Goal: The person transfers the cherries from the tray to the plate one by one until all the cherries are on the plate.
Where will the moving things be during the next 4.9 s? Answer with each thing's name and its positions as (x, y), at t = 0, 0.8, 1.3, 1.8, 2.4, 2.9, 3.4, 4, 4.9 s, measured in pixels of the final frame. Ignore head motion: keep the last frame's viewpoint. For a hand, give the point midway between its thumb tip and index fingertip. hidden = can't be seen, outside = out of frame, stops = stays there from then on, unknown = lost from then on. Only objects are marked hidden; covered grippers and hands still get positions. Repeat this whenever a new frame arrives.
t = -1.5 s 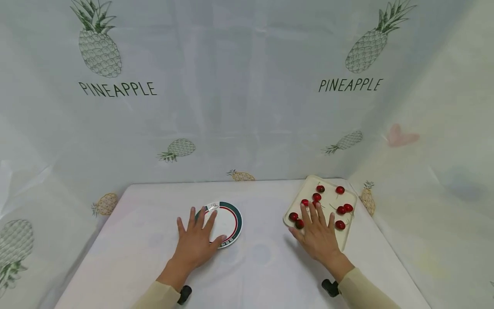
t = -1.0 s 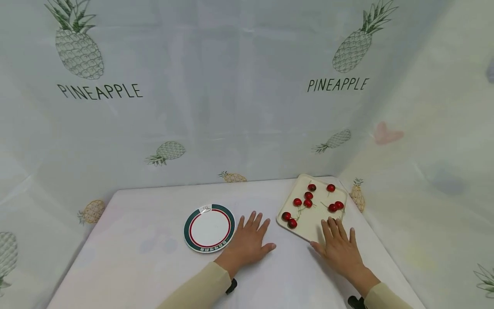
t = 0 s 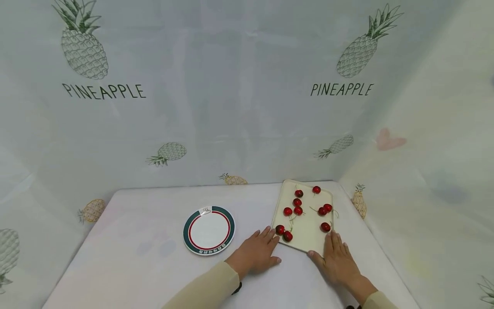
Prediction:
cream rectangular tray: (303, 217) (278, 230) (272, 233) stops
left hand: (281, 253) (269, 289) (261, 293) (253, 292) (194, 228) (178, 223) (188, 226) stops
right hand: (323, 247) (304, 255) (299, 260) (296, 261) (299, 253) (298, 254) unknown

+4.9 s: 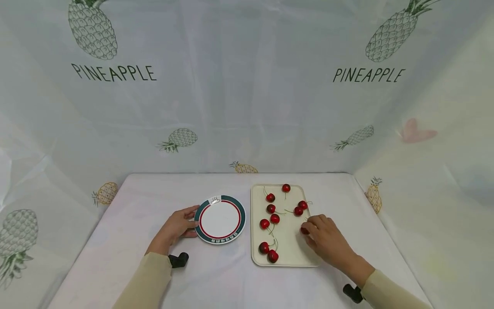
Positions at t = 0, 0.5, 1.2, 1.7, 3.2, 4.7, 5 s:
red cherry with stem: (272, 256) (272, 256) (273, 243) (273, 239) (209, 219) (210, 229) (210, 229)
right hand: (307, 236) (278, 250) (288, 248) (289, 242) (221, 223) (231, 220) (253, 214)

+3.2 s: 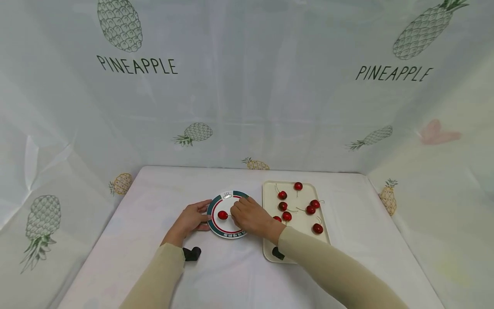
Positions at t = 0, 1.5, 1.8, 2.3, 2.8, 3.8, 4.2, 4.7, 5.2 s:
red cherry with stem: (222, 215) (223, 225) stops
red cherry with stem: (277, 219) (277, 219) (277, 219) (277, 219) (277, 219) (273, 214) (270, 211) (258, 208) (239, 208)
right hand: (234, 219) (244, 216) (266, 212) (289, 227) (289, 235) (290, 219) (286, 215) (273, 213) (253, 212)

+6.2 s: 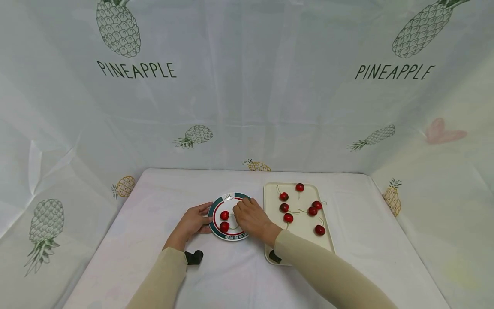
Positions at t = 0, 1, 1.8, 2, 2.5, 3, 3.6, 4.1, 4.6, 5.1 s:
dark red cherry with stem: (270, 231) (270, 231) (270, 231) (270, 231) (270, 231) (270, 231) (271, 235) (265, 220) (246, 206) (231, 203)
right hand: (238, 216) (238, 217) (271, 215) (285, 216) (291, 231) (290, 234) (289, 229) (285, 218) (264, 206) (246, 204)

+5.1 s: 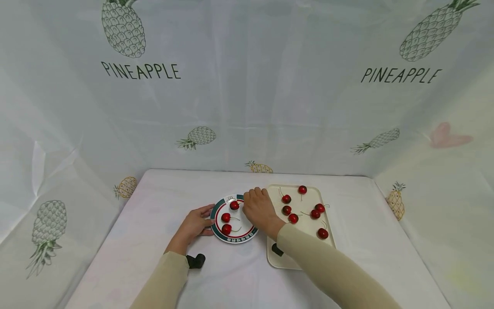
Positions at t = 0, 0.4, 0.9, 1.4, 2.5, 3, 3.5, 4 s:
right hand: (249, 206) (244, 209) (244, 211) (253, 213) (294, 236) (294, 232) (294, 239) (312, 237)

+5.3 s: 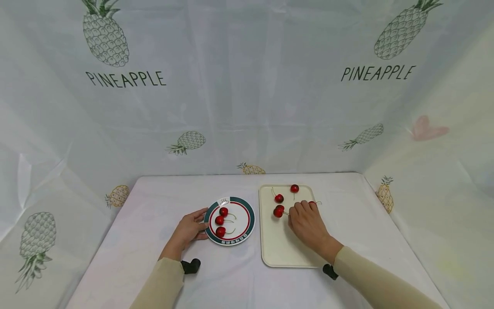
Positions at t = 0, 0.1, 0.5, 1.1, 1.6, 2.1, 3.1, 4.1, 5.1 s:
red cherry with stem: (278, 213) (277, 211) (266, 208) (249, 203) (233, 203) (229, 204) stops
right hand: (298, 218) (296, 217) (284, 211) (264, 208) (247, 207) (243, 207) (241, 209) (284, 212) (300, 216)

